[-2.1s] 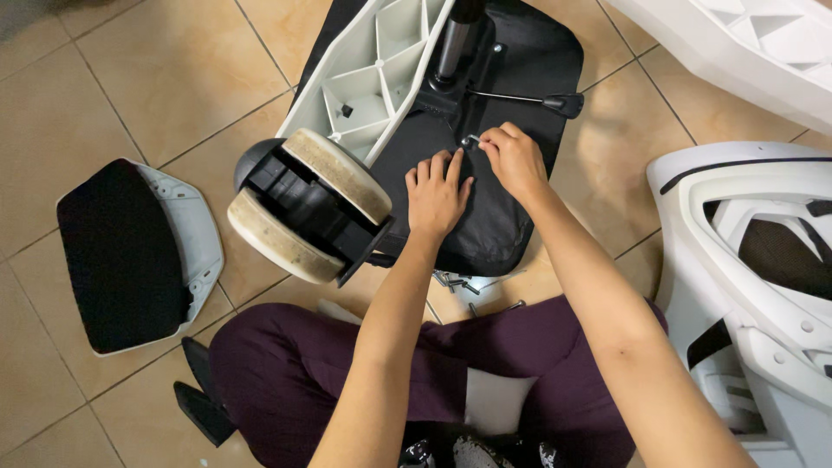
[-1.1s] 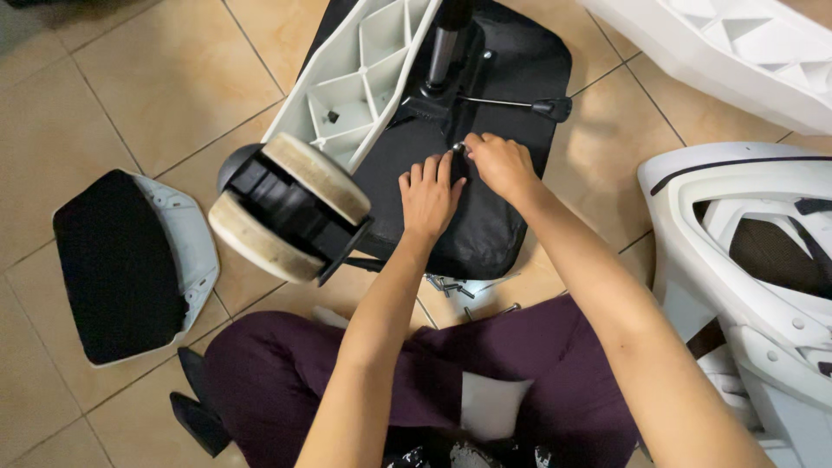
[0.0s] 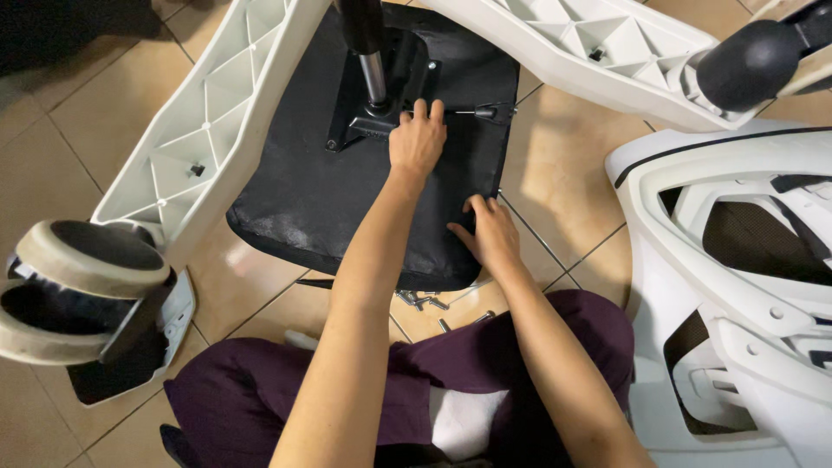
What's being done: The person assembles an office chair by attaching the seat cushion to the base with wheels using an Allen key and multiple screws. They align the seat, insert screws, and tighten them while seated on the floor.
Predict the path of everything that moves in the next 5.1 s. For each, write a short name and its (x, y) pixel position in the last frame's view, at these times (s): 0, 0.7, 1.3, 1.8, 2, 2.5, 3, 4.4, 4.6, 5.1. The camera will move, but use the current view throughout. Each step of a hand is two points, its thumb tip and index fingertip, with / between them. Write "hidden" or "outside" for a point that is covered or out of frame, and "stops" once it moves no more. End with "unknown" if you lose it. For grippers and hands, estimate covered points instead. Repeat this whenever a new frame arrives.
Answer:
silver Allen key: (430, 173) (404, 163) (400, 161) (399, 171) (405, 166) (400, 165) (395, 163) (445, 145) (410, 157) (437, 171)
left hand: (442, 126)/(432, 118) (399, 167)/(428, 140) (411, 163)/(383, 169) (383, 194)/(380, 191) (384, 175)/(380, 177) (422, 128)/(432, 106) (386, 177)/(379, 168) (445, 181)/(437, 150) (416, 156)/(399, 129) (441, 203)/(436, 176)

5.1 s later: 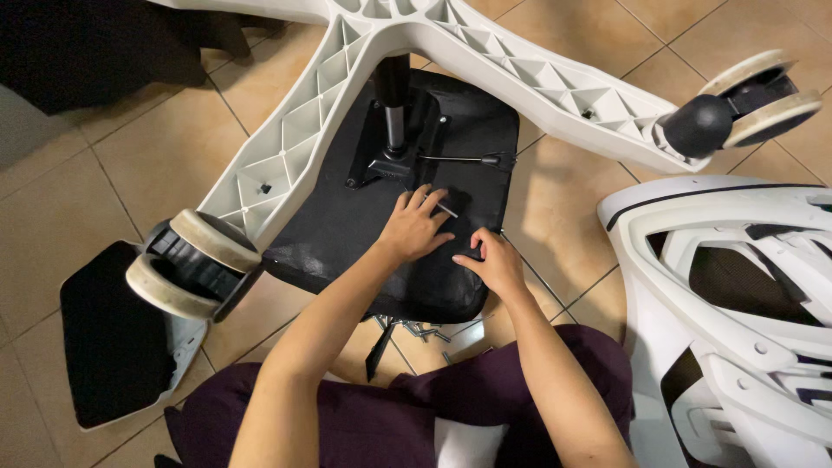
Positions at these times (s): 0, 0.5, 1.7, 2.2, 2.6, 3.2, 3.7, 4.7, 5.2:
silver Allen key: (446, 209) (408, 198) (448, 201) (405, 208) (450, 197) (415, 218) (412, 191) (415, 201) (417, 205)
left hand: (450, 238)/(444, 214) (406, 210)/(389, 199) (451, 233)/(444, 209) (402, 230)/(388, 211) (449, 230)/(444, 203) (413, 259)/(404, 231) (421, 202)/(400, 179) (423, 198)/(426, 184) (408, 242)/(414, 205)

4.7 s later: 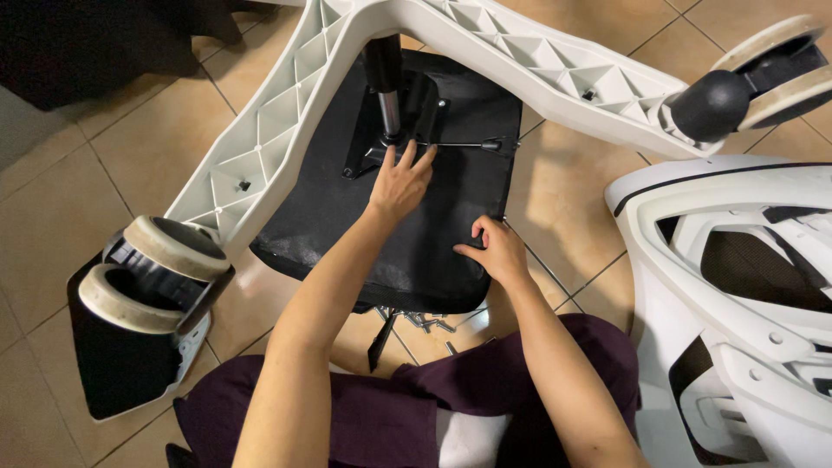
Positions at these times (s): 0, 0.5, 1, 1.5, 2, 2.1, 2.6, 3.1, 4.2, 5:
silver screw: hidden (422, 189) hidden hidden hidden hidden (420, 187) hidden (415, 327) hidden
left hand: (423, 184)/(426, 169) (408, 230)/(414, 192) (431, 184)/(437, 169) (424, 179)/(425, 179) (417, 182)/(410, 181) (426, 185)/(421, 196) (378, 239)/(381, 252) (387, 249)/(379, 235) (374, 244)/(374, 248) (431, 266)/(380, 254)
right hand: (457, 251)/(480, 238) (456, 251)/(480, 237) (456, 250)/(479, 237) (458, 250)/(481, 237) (456, 249)/(481, 237) (459, 249)/(483, 236) (423, 194)/(438, 186) (430, 177)/(428, 175) (418, 325)/(419, 318) (485, 159)/(504, 151)

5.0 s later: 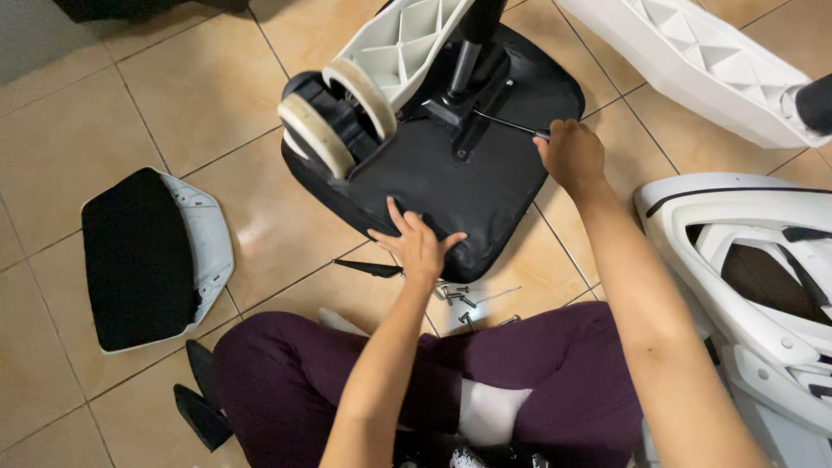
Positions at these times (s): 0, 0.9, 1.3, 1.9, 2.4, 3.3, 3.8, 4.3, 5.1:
silver Allen key: hidden hidden hidden hidden (462, 210) (484, 169) (482, 172) (501, 176) (500, 168)
black chair seat with white wheeled base: (439, 137) (412, 120) (412, 116) (429, 111) (435, 117) stops
silver screw: (510, 83) (510, 83) (510, 83) (510, 83) (510, 83) (475, 167) (471, 173) hidden hidden
left hand: (467, 241)/(418, 223) (390, 201)/(363, 209) (426, 221)/(405, 224) (401, 194)/(387, 204) (455, 198)/(464, 204) (466, 191)/(465, 163) (470, 193)/(471, 163) (496, 174)/(486, 169) (500, 169)/(480, 168)
right hand: (537, 143)/(556, 138) (411, 210)/(425, 192) (489, 202)/(508, 170) (458, 246)/(475, 229) (468, 223)/(468, 215) (491, 178)/(499, 179) (491, 178)/(500, 178) (507, 183)/(509, 182) (511, 166)/(511, 176)

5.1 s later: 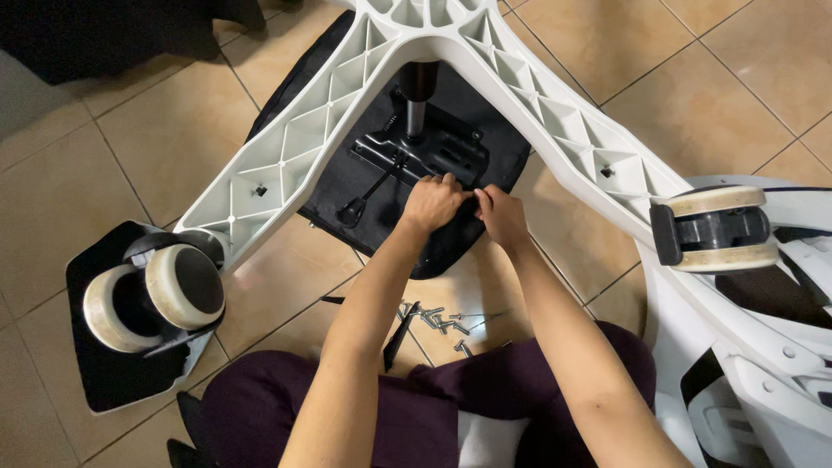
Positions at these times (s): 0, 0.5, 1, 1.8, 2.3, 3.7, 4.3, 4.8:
silver Allen key: (468, 194) (430, 182) (434, 186) (460, 200) (451, 196) (454, 204) (435, 206) (449, 191)
silver screw: hidden (439, 192) (440, 194) (442, 203) (442, 209) (440, 211) (430, 204) (444, 195)
left hand: (468, 195)/(449, 195) (427, 165)/(417, 180) (426, 191)/(423, 163) (442, 182)/(467, 204) (393, 261)/(379, 264) (397, 258)/(380, 254) (394, 255)/(380, 254) (390, 249)/(376, 252)
right hand: (478, 192)/(480, 201) (471, 186)/(482, 202) (468, 188)/(483, 199) (469, 214)/(470, 206) (457, 169)/(464, 159) (464, 192)/(486, 200) (423, 237)/(430, 236) (450, 165)/(467, 171)

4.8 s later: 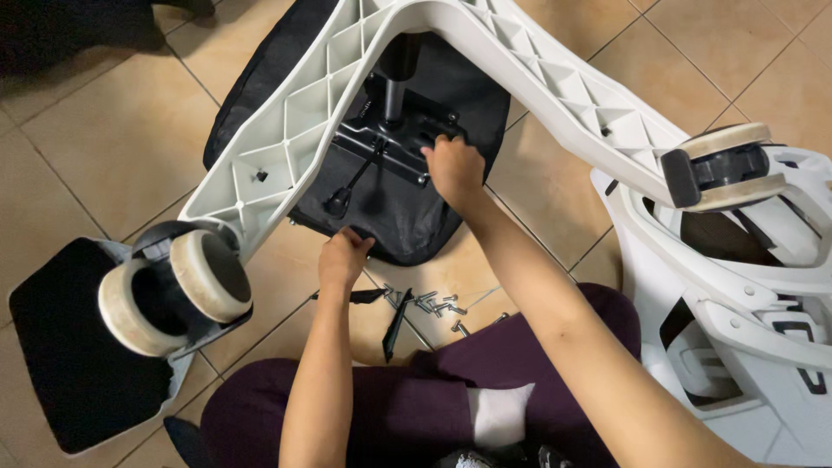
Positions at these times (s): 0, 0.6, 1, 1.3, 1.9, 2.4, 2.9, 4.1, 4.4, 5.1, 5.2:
silver Allen key: (425, 177) (427, 176) (429, 175) (430, 175) (438, 181) (409, 209) (441, 174) (455, 153) (459, 194) stops
left hand: (372, 241)/(357, 246) (373, 245)/(358, 248) (375, 246)/(359, 249) (373, 247)/(358, 249) (375, 247)/(360, 250) (372, 247)/(357, 250) (374, 247)/(359, 249) (418, 182)/(408, 176) (418, 175)/(407, 176) (429, 174)/(414, 165) (427, 177)/(418, 163)
right hand: (425, 151)/(441, 156) (414, 157)/(418, 146) (407, 216)/(415, 215) (444, 159)/(451, 163) (452, 188)/(464, 194) (411, 205)/(410, 203) (459, 153)/(459, 154) (465, 176)/(471, 173) (466, 211)/(469, 211) stops

